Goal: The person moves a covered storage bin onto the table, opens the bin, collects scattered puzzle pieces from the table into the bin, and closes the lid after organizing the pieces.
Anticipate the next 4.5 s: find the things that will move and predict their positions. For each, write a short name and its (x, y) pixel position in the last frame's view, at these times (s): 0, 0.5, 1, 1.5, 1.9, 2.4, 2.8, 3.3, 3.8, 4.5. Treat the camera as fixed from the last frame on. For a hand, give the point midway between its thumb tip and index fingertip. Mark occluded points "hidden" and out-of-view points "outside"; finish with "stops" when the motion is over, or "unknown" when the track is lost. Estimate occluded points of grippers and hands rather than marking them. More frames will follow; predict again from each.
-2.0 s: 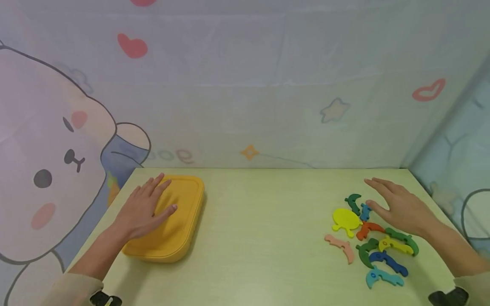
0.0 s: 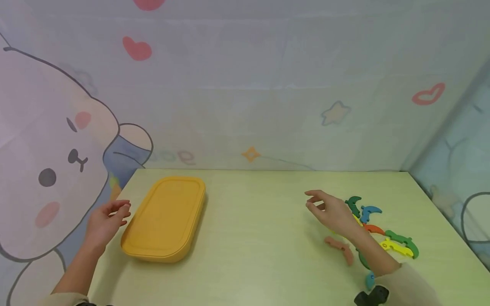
yellow storage bin: (167, 227) (167, 227) (167, 227) (167, 227) (167, 227) (174, 228) (180, 229) (189, 231) (197, 232) (209, 231)
yellow bin lid: (165, 217) (165, 217) (165, 217) (165, 217) (166, 217) (172, 218) (179, 219) (188, 221) (196, 221) (208, 221)
left hand: (134, 200) (137, 206) (140, 210) (142, 213) (142, 213) (148, 216) (155, 217) (163, 219) (171, 220) (183, 217)
right hand: (300, 196) (285, 200) (269, 205) (253, 210) (245, 213) (236, 215) (229, 215) (224, 214) (225, 215) (235, 216)

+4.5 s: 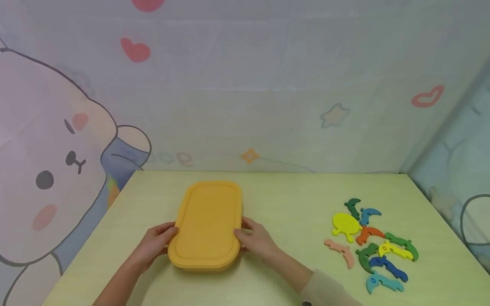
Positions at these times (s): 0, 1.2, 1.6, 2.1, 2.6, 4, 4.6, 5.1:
yellow storage bin: (208, 234) (234, 232) (243, 231) (252, 230) (262, 231) (274, 230) stops
yellow bin lid: (207, 224) (234, 221) (243, 221) (252, 220) (262, 221) (274, 220) stops
left hand: (182, 220) (208, 217) (217, 217) (225, 217) (233, 216) (244, 216) (241, 212) (249, 224)
right hand: (234, 218) (260, 217) (267, 216) (275, 216) (285, 216) (297, 215) (298, 214) (292, 222)

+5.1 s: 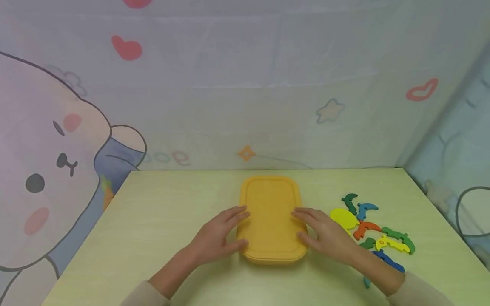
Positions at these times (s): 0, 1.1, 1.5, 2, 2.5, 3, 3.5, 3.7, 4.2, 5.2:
left hand: (246, 223) (253, 241) (253, 242) (248, 233) (233, 210) (235, 205) stops
right hand: (290, 219) (284, 245) (284, 247) (283, 239) (283, 235) (283, 232) (284, 232) (284, 232) (284, 233) (299, 197)

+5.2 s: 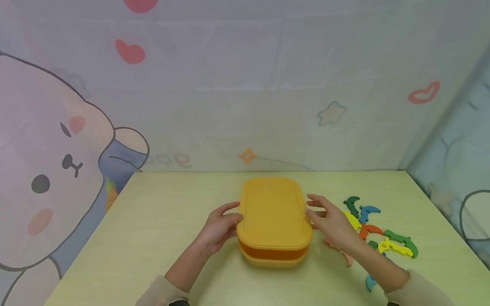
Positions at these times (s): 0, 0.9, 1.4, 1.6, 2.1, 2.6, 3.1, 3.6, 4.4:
yellow bin lid: (273, 212) (275, 213) (273, 213) (270, 211) (257, 209) (241, 211) (229, 212) (217, 212) (198, 214)
left hand: (240, 207) (241, 207) (240, 207) (237, 205) (225, 205) (211, 207) (199, 209) (187, 209) (169, 213)
right hand: (300, 199) (298, 203) (298, 201) (295, 199) (284, 199) (268, 200) (257, 201) (246, 200) (229, 202)

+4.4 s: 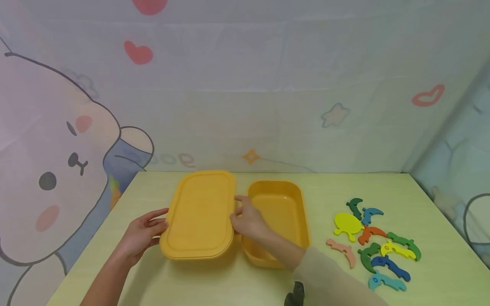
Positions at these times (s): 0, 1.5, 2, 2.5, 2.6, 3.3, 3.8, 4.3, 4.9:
yellow bin lid: (201, 213) (181, 227) (179, 232) (181, 235) (180, 236) (180, 239) stops
left hand: (173, 212) (155, 225) (153, 230) (154, 232) (154, 233) (154, 236) (154, 237) (159, 227) (180, 218)
right hand: (232, 202) (213, 218) (212, 225) (211, 230) (211, 233) (209, 240) (209, 234) (204, 236) (205, 236)

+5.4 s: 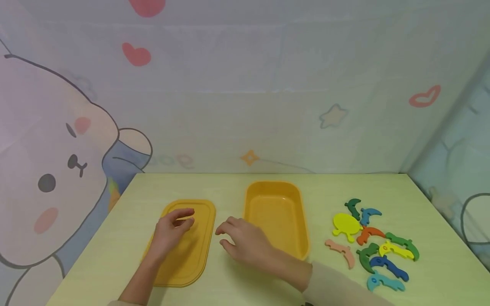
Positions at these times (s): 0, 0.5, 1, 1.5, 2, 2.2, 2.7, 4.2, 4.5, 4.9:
pink puzzle piece: (341, 250) (341, 250) (341, 250) (341, 250) (341, 250) (341, 250) (341, 250) (336, 246) (331, 247) (325, 248)
left hand: (196, 212) (218, 211) (236, 211) (243, 214) stops
right hand: (220, 234) (234, 237) (252, 234) (270, 229) (293, 221) (303, 219) (315, 226) (325, 241) (321, 240) (316, 241)

